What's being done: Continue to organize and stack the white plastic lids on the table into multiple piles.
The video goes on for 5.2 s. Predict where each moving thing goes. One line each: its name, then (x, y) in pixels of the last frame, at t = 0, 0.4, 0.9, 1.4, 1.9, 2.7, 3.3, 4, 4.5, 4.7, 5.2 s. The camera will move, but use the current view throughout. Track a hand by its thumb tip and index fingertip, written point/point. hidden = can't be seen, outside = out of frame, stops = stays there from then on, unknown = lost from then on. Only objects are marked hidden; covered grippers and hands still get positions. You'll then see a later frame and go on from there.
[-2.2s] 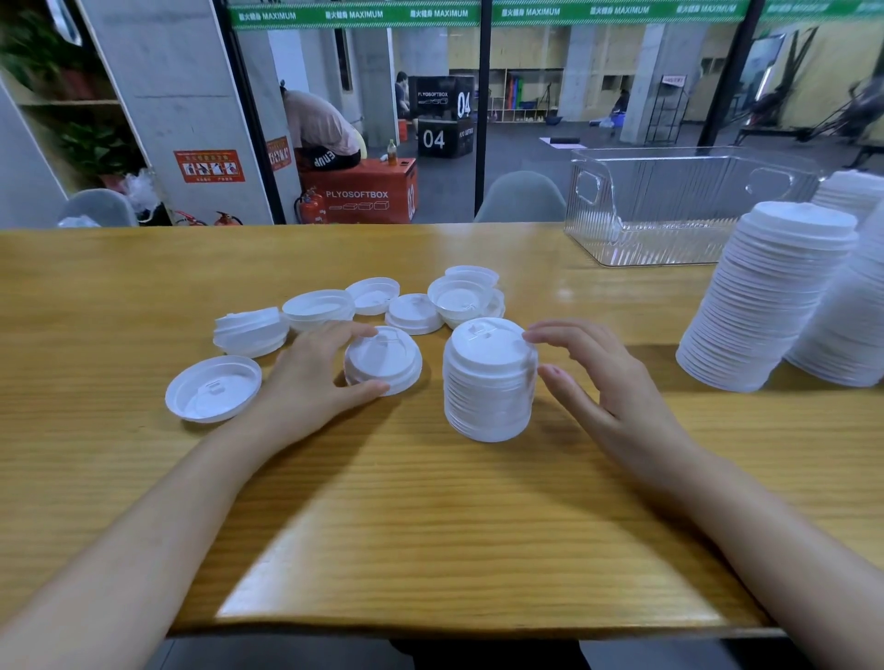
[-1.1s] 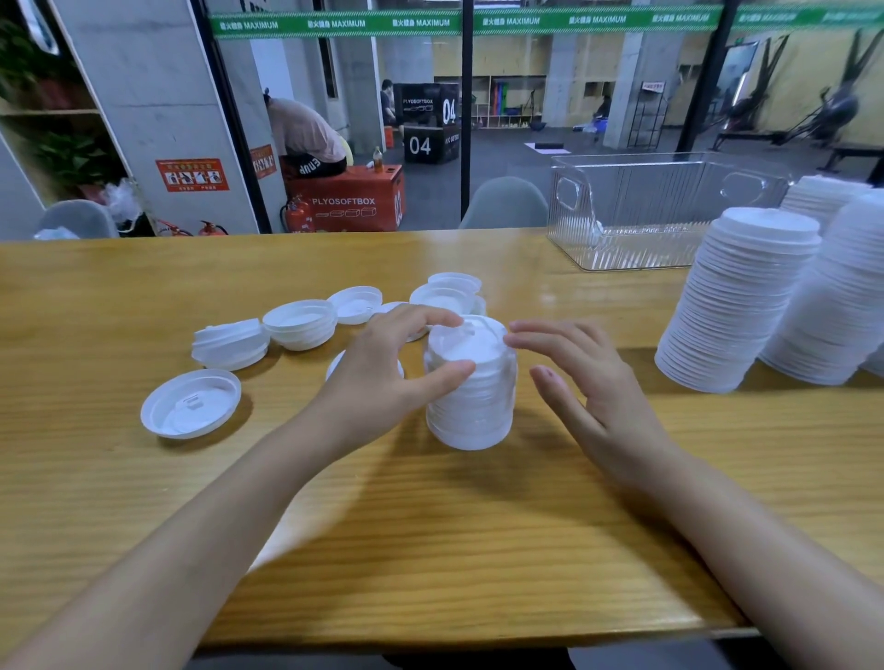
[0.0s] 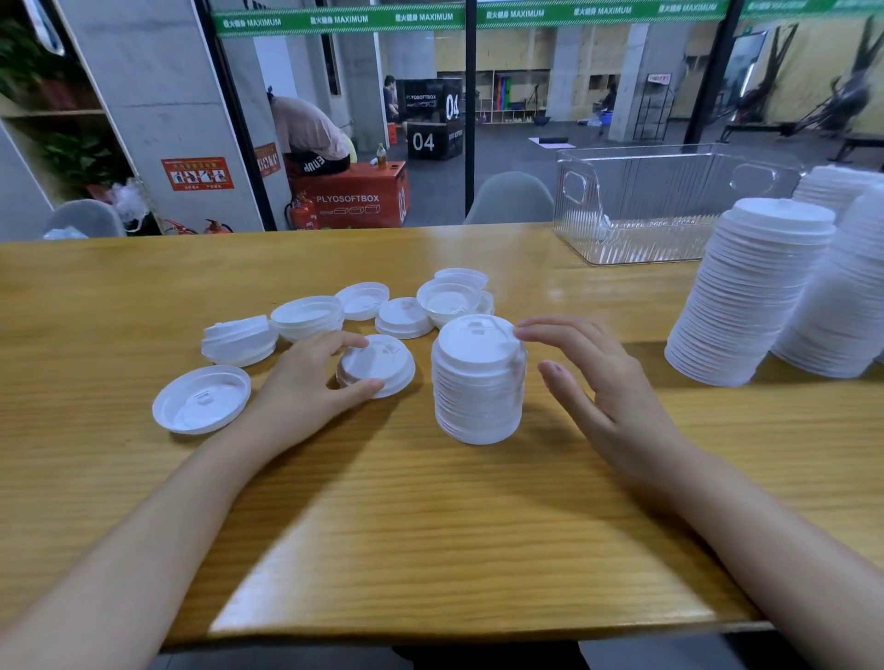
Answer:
white plastic lid: (376, 363) (372, 361) (388, 293) (475, 327) (480, 332) (478, 333) (478, 333) hidden hidden hidden hidden
white plastic lid: (202, 399) (202, 399) (202, 399) (202, 399) (202, 399) (213, 394) (308, 338) (483, 323) stops
white plastic lid: (236, 330) (236, 330) (236, 330) (236, 330) (236, 330) (236, 330) (236, 330) (236, 330) (236, 330) (236, 330) (255, 329)
left hand: (379, 383)/(370, 345) (375, 374)/(370, 346) (396, 313)/(381, 281) (482, 352)/(473, 313) (485, 360)/(481, 319) (260, 384)/(218, 344) (337, 335)/(309, 280) (485, 367)/(462, 313) (479, 373)/(460, 316) (443, 334)/(422, 290) (282, 352)/(250, 313)
right hand: (541, 356)/(516, 334) (539, 356)/(514, 335) (542, 351)/(519, 330) (540, 355)/(516, 324) (533, 361)/(512, 334) (530, 370)/(514, 323) (530, 368)/(515, 320) (538, 355)/(526, 309) (530, 363)/(512, 328) (530, 363)/(515, 322) (528, 363)/(517, 320)

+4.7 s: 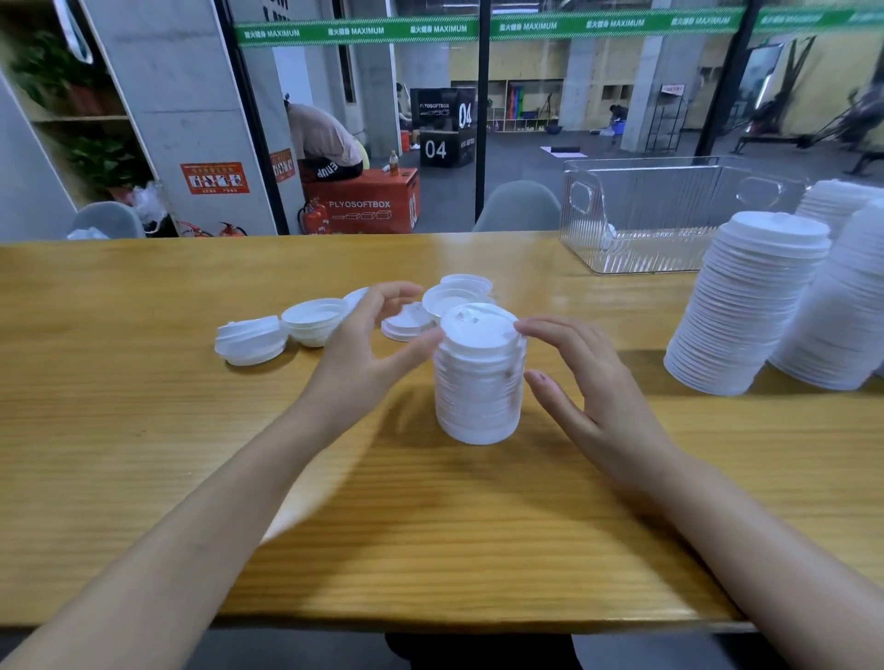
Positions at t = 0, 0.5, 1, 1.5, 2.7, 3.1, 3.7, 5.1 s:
white plastic lid: (250, 330) (266, 328) (359, 359) (390, 363) (478, 315) (479, 324) (479, 325) hidden
white plastic lid: (253, 349) (269, 346) (344, 376) (345, 373) (344, 364) (344, 364) (344, 364) (470, 312)
left hand: (445, 336)/(426, 295) (292, 351)/(262, 314) (380, 392)/(373, 350) (376, 384)/(375, 347) (474, 343)/(471, 294) (481, 365)/(473, 309) (404, 363)/(395, 303) (498, 323)/(484, 296)
right hand: (527, 366)/(515, 327) (526, 366)/(517, 325) (527, 369)/(515, 329) (529, 368)/(517, 328) (537, 360)/(529, 314) (525, 369)/(513, 330) (527, 369)/(517, 326) (543, 354)/(537, 313)

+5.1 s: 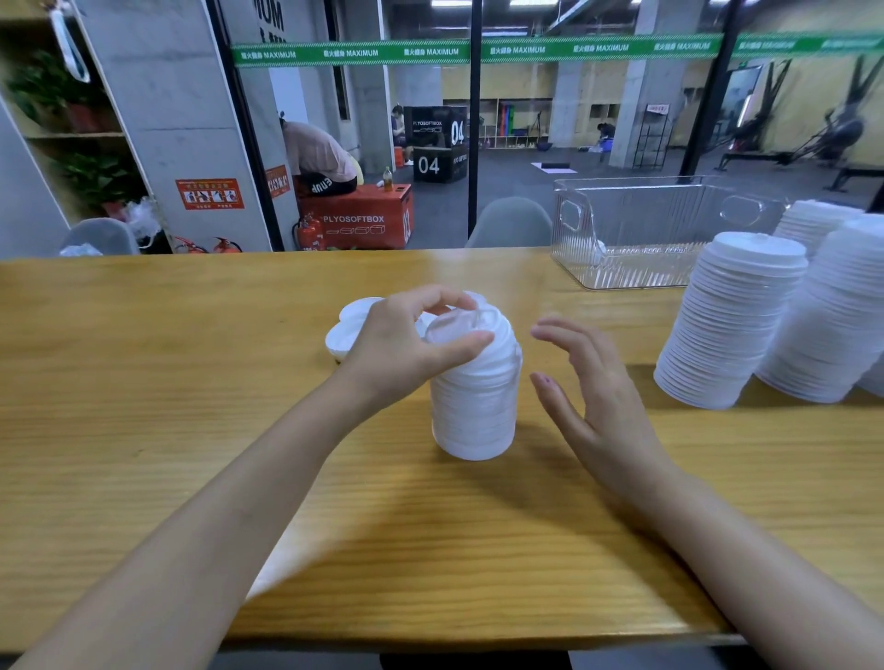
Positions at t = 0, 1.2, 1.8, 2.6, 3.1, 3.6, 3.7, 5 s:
stack of white plastic lids: (475, 399) (477, 391) (451, 383) (408, 358) stops
white plastic lid: (466, 333) (480, 337) (451, 329) (404, 309) stops
white plastic lid: hidden hidden hidden hidden (464, 317) (482, 339) (482, 339) (482, 286)
nested white plastic lids: (449, 312) (449, 312) (456, 318) (465, 325) (454, 304) (464, 344) stops
left hand: (493, 341)/(479, 314) (467, 454)/(444, 347) (411, 357)/(390, 297) (370, 322)/(377, 286) (364, 331)/(376, 295) (359, 332)/(376, 305) (360, 332)/(373, 302) (363, 332)/(371, 299)
right hand: (536, 371)/(530, 331) (491, 455)/(500, 351) (463, 440)/(477, 348) (480, 357)/(470, 308) (479, 333)/(472, 319) (509, 326)/(504, 321) (492, 336)/(491, 320) (481, 300)/(484, 284)

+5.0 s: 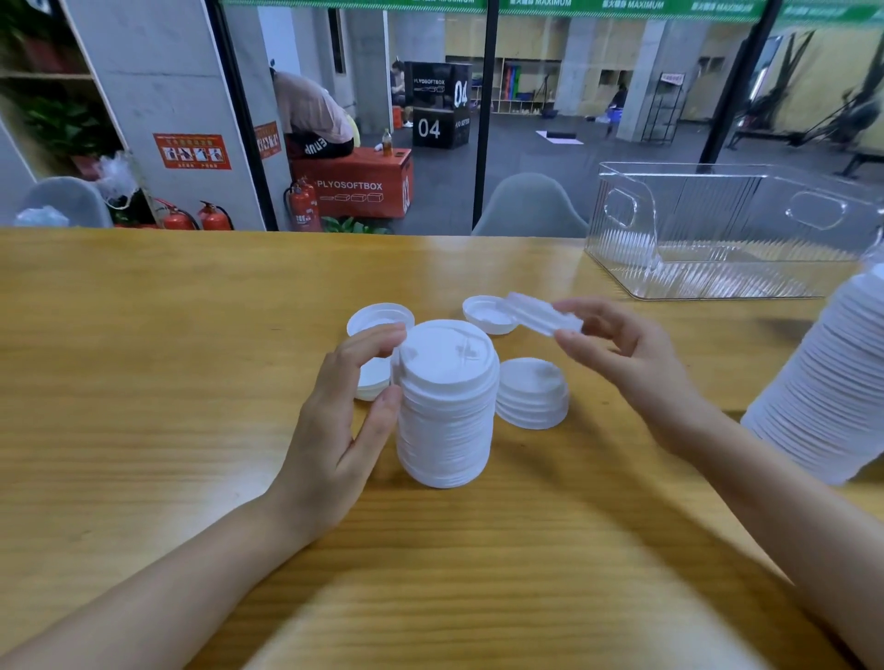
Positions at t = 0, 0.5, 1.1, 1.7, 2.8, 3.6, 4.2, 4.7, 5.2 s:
white plastic lid: (543, 315) (444, 344) (448, 350) (448, 350) hidden hidden hidden hidden hidden
white plastic lid: (530, 378) (530, 378) (530, 378) (531, 382) (442, 342) (448, 345) (448, 345) (448, 345) hidden
nested white plastic lids: (532, 405) (532, 405) (532, 405) (532, 405) (532, 405) (531, 397) (532, 396) (531, 313) (445, 335)
left hand: (390, 382)/(401, 334) (386, 378)/(393, 328) (395, 385)/(414, 349) (397, 388)/(414, 349) (387, 382)/(407, 331) (396, 387)/(416, 346) (394, 387)/(414, 344) (393, 386)/(405, 330) (387, 379)/(397, 324)
right hand: (545, 338)/(546, 312) (465, 388)/(450, 343) (479, 393)/(465, 325) (530, 411)/(524, 375) (462, 388)/(449, 344) (531, 423)/(529, 373) (530, 426)/(530, 381) (541, 341)/(539, 314) (451, 388)/(447, 328)

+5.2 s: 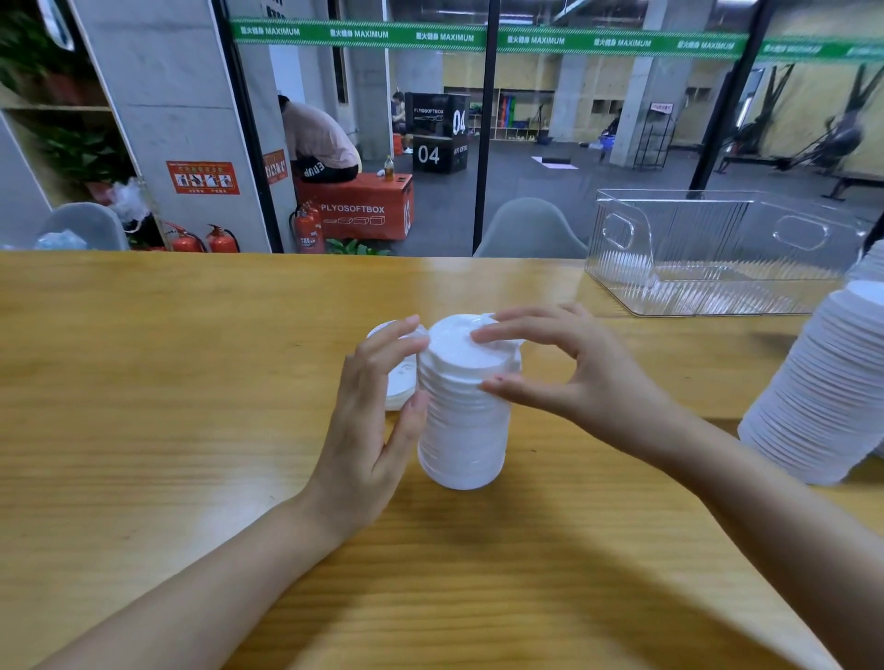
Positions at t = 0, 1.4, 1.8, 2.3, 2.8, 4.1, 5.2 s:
stack of white plastic lids: (464, 413) (597, 409) stops
nested white plastic lids: (471, 345) (599, 351) (599, 350) (599, 350) (599, 350) hidden hidden
white plastic lid: hidden hidden hidden (465, 389) (473, 412) (618, 343) (610, 345)
white plastic lid: hidden hidden hidden (458, 379) (468, 424) (469, 395) (453, 402)
white plastic lid: (401, 383) (401, 383) (413, 381) (438, 366) (450, 426) hidden (475, 419)
left hand: (417, 386)/(426, 336) (572, 383)/(584, 338) (443, 404)/(423, 348) (440, 367)/(428, 328) (486, 443)/(473, 388) (642, 384)/(615, 326) (469, 438)/(439, 369)
right hand: (477, 392)/(471, 340) (590, 487)/(582, 393) (623, 465)/(634, 345) (627, 454)/(634, 343) (637, 436)/(642, 343) (663, 408)/(663, 327) (652, 420)/(660, 332)

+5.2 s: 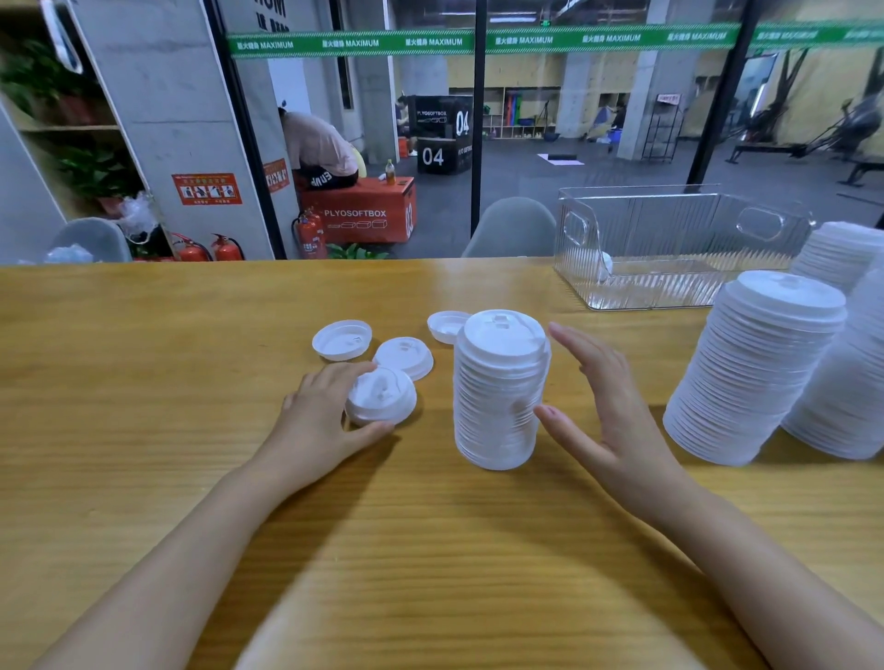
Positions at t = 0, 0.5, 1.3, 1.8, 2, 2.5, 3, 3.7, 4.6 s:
white plastic lid: (380, 392) (381, 382) (429, 295) (507, 332) (505, 332) (505, 332) (505, 332) (505, 332) hidden
white plastic lid: (384, 410) (384, 410) (384, 410) (384, 410) (384, 410) (384, 410) (384, 406) (432, 317) (509, 328)
left hand: (398, 425)/(380, 364) (394, 405)/(385, 370) (423, 319)/(412, 287) (503, 355)/(495, 315) (501, 364)/(495, 320) (411, 383)/(407, 349) (392, 435)/(384, 384) (431, 346)/(427, 309) (505, 369)/(501, 316)

